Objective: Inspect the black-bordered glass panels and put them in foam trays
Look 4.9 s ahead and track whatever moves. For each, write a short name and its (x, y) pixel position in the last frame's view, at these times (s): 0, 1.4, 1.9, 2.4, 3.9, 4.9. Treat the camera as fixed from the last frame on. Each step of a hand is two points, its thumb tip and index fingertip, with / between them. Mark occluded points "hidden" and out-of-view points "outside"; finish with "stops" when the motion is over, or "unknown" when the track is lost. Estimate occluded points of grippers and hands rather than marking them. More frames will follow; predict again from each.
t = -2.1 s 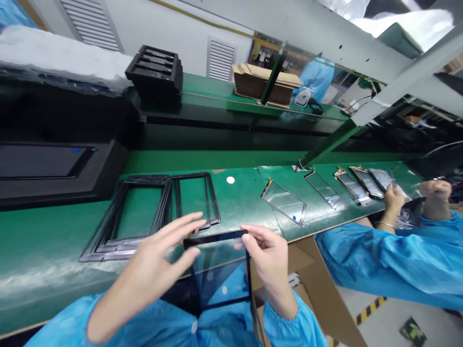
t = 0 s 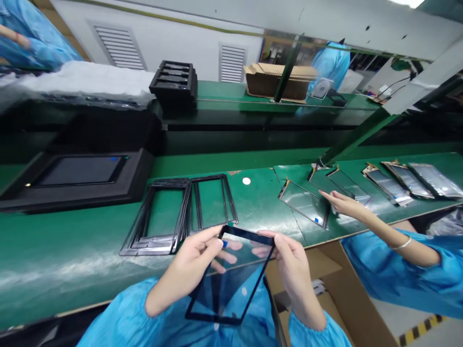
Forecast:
black-bordered glass panel with frame: (230, 275) (240, 260) (210, 272) (68, 169) (73, 172) (73, 172)
black-bordered glass panel: (305, 204) (305, 204) (305, 204) (305, 204) (234, 274) (228, 269)
black plastic bezel frame: hidden hidden hidden (159, 221) (226, 253) (238, 256)
left hand: (228, 237)/(235, 229) (220, 237)/(224, 214) (207, 238)/(218, 212) (30, 149)/(28, 145) (200, 230)/(201, 212) (210, 233)/(210, 214)
right hand: (274, 232)/(258, 234) (273, 238)/(269, 235) (251, 244)/(244, 226) (273, 226)/(271, 217) (253, 246)/(261, 224) (252, 247)/(260, 224)

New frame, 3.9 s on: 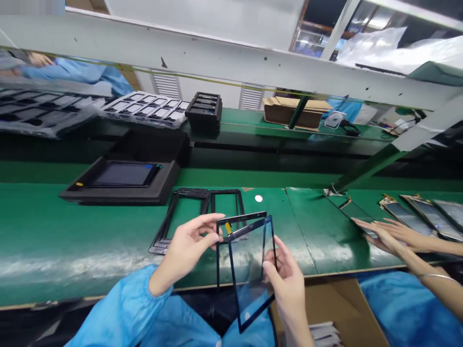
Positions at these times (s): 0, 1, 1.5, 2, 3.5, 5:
black-bordered glass panel: (252, 273) (251, 267) (250, 265) (249, 282) (242, 266) (245, 284)
black plastic bezel frame: (241, 260) (249, 268) (248, 264) (248, 284) (240, 268) (243, 286)
left hand: (222, 234)/(224, 218) (229, 238)/(230, 222) (230, 236)/(229, 220) (230, 252)/(231, 236) (219, 242)/(214, 227) (237, 247)/(242, 238)
right hand: (266, 258)/(273, 239) (264, 260)/(273, 240) (263, 261)/(271, 240) (277, 243)/(272, 236) (289, 254)/(279, 248) (280, 246)/(267, 264)

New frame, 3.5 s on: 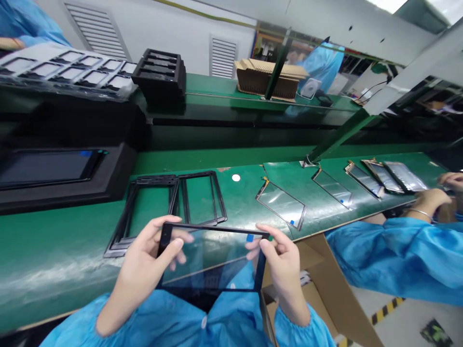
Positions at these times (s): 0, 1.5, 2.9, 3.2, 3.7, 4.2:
black-bordered glass panel: (213, 258) (216, 276) (216, 268) (207, 247) (21, 171) (35, 170)
black plastic bezel frame: (213, 258) (216, 276) (216, 268) (207, 247) (21, 171) (35, 170)
left hand: (185, 236)/(179, 220) (207, 238)/(215, 225) (214, 246)/(225, 238) (155, 240)/(144, 195) (24, 191)/(45, 173) (98, 179)/(99, 173)
right hand: (263, 234)/(254, 228) (254, 228)/(242, 248) (247, 241)/(246, 237) (240, 229)/(240, 222) (233, 225)/(233, 208) (273, 214)/(276, 203)

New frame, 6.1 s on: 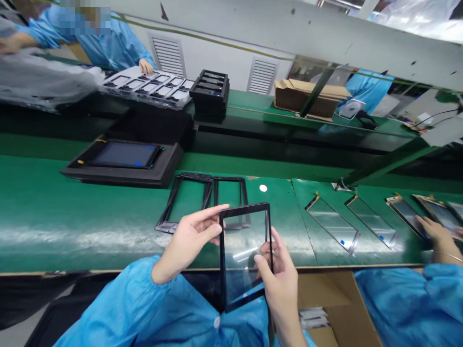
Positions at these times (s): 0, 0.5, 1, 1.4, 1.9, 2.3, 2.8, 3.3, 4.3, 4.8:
black-bordered glass panel: (247, 256) (246, 254) (246, 269) (246, 271) (241, 260) (241, 257) (244, 262) (221, 269) (246, 279) (246, 254)
black plastic bezel frame: (245, 254) (245, 253) (245, 270) (243, 272) (240, 261) (237, 258) (242, 263) (219, 270) (243, 279) (245, 255)
left hand: (225, 224)/(227, 206) (226, 223)/(228, 205) (225, 239)/(230, 223) (224, 238)/(229, 224) (222, 234)/(224, 222) (219, 230)/(213, 219) (230, 234)/(237, 225) (245, 246)/(256, 241) (241, 262)/(253, 233) (226, 228)/(225, 214)
right hand: (258, 254)/(270, 229) (258, 254)/(270, 230) (278, 234)/(274, 227) (276, 234)/(272, 233) (283, 239)/(269, 249) (291, 237)/(280, 254) (279, 248)/(274, 243) (264, 248)/(256, 238) (257, 247)/(251, 261) (294, 248)/(288, 241)

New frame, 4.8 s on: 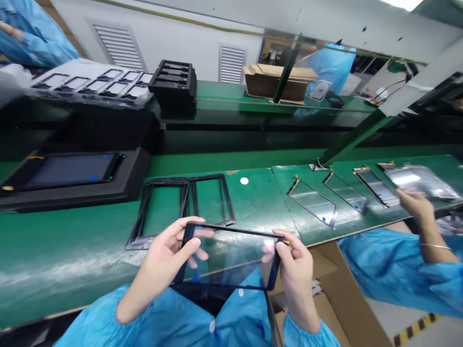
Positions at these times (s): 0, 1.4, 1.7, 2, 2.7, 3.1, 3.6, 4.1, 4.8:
black-bordered glass panel: (229, 256) (90, 132) (109, 129) stops
black-bordered glass panel: (313, 202) (313, 202) (279, 214) (282, 238) (248, 250) (228, 259) (228, 264) (223, 264) (224, 256)
black plastic bezel frame: (229, 256) (90, 132) (109, 129) stops
black plastic bezel frame: hidden (157, 216) (157, 216) (158, 215) (177, 229) (208, 250) (219, 250) (223, 249) (228, 252)
left hand: (202, 235)/(201, 219) (108, 108)/(102, 100) (180, 165)/(177, 163) (163, 179)/(159, 173) (160, 193)/(164, 175) (191, 228)/(192, 205) (192, 228)/(193, 208) (194, 230)/(195, 211) (200, 230)/(200, 207)
right hand: (276, 239)/(271, 233) (271, 231)/(265, 229) (275, 229)/(279, 215) (279, 259)/(281, 240) (260, 246)/(267, 224) (244, 251)/(252, 227) (242, 254)/(249, 228) (243, 253)/(250, 228) (242, 251)/(252, 227)

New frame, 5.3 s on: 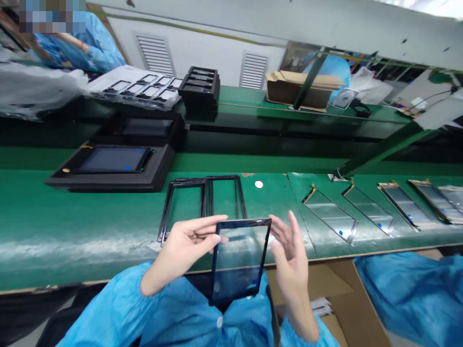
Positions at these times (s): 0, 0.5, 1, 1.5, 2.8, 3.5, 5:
black-bordered glass panel: (240, 261) (245, 273) (242, 262) (245, 260) (234, 266) (226, 270) (247, 252)
black plastic bezel frame: (240, 261) (243, 273) (241, 263) (241, 261) (234, 267) (227, 271) (246, 252)
left hand: (225, 236)/(228, 218) (222, 241)/(226, 227) (234, 244)/(239, 230) (225, 234)/(215, 222) (222, 240)/(226, 236) (244, 254)/(257, 248) (219, 229)/(217, 214)
right hand: (274, 239)/(287, 214) (275, 234)/(270, 233) (275, 239)/(265, 246) (292, 239)/(281, 253) (281, 245)/(276, 243) (261, 249)/(257, 242) (298, 243)/(285, 230)

